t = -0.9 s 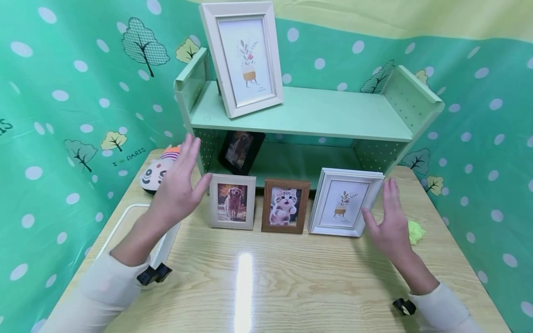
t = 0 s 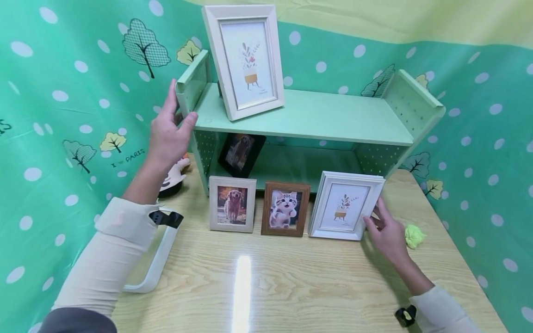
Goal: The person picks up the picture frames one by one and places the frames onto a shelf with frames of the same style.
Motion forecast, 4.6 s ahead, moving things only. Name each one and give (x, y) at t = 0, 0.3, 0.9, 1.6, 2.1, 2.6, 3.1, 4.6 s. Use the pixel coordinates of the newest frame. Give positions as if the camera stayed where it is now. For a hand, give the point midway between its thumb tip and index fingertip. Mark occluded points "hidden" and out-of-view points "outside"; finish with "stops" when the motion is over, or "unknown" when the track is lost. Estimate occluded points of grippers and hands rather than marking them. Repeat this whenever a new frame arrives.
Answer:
white picture frame with plant print: (346, 205) (345, 205) (346, 206) (348, 204) (351, 200) (354, 197) (356, 192) (371, 160)
right hand: (370, 206) (369, 209) (369, 209) (373, 209) (377, 206) (382, 204) (385, 198) (408, 167)

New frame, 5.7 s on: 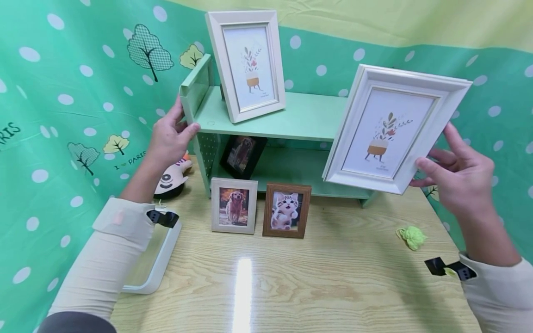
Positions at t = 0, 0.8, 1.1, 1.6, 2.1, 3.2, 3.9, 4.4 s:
white picture frame with plant print: (389, 130) (392, 95) (386, 86) (373, 77) (363, 78) stops
right hand: (429, 141) (431, 108) (419, 96) (403, 85) (392, 82) (394, 89) (395, 132) (375, 156)

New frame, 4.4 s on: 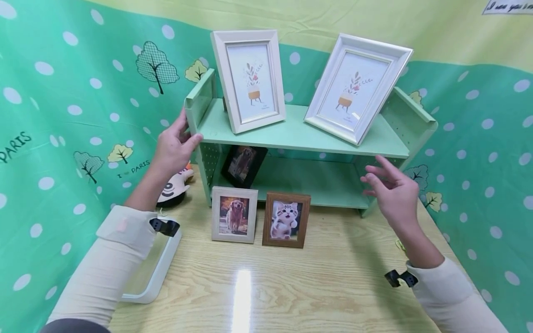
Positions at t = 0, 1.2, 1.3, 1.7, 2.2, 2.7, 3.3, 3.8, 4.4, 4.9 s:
brown picture frame with kitten photo: (286, 219) (286, 219) (286, 219) (286, 219) (285, 220) (285, 219) (285, 219) (286, 217) (289, 213) (292, 208)
right hand: (371, 164) (314, 207) (312, 208) (305, 215) (303, 220) (303, 220) (304, 220) (305, 217) (308, 213) (310, 210)

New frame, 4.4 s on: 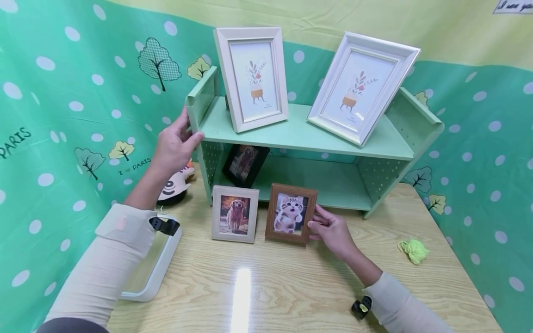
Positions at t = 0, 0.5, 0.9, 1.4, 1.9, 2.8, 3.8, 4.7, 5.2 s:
brown picture frame with kitten photo: (291, 214) (293, 209) (294, 205) (295, 201) (293, 198) (293, 189) (292, 181) (292, 175) (291, 173)
right hand: (310, 214) (312, 211) (313, 208) (314, 204) (312, 201) (310, 195) (308, 186) (306, 181) (306, 180)

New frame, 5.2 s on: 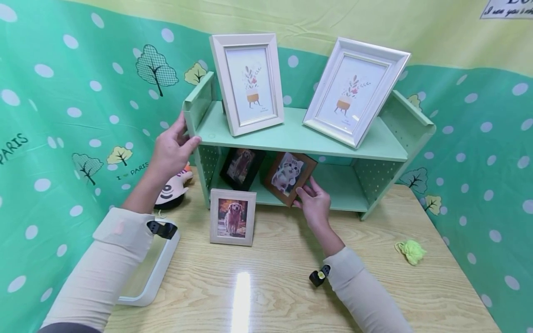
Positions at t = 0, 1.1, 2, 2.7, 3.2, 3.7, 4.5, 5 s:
right hand: (303, 182) (300, 178) (302, 179) (295, 187) (280, 195) (267, 200) (253, 206) (249, 208)

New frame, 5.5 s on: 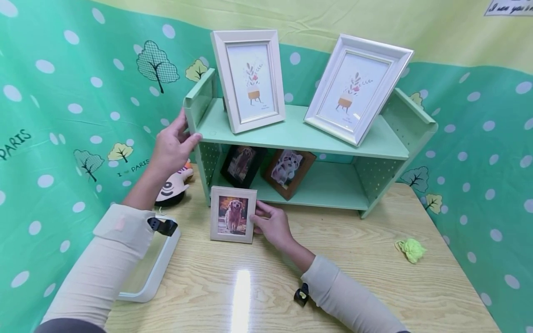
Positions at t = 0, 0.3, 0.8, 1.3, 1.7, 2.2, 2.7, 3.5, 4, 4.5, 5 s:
beige picture frame with dog photo: (233, 215) (233, 215) (232, 216) (238, 215) (247, 214) (254, 214) (262, 211) (276, 214) (283, 213) (293, 210) (301, 208)
right hand: (249, 208) (249, 208) (249, 209) (255, 208) (264, 208) (271, 209) (280, 207) (294, 210) (302, 209) (313, 206) (322, 203)

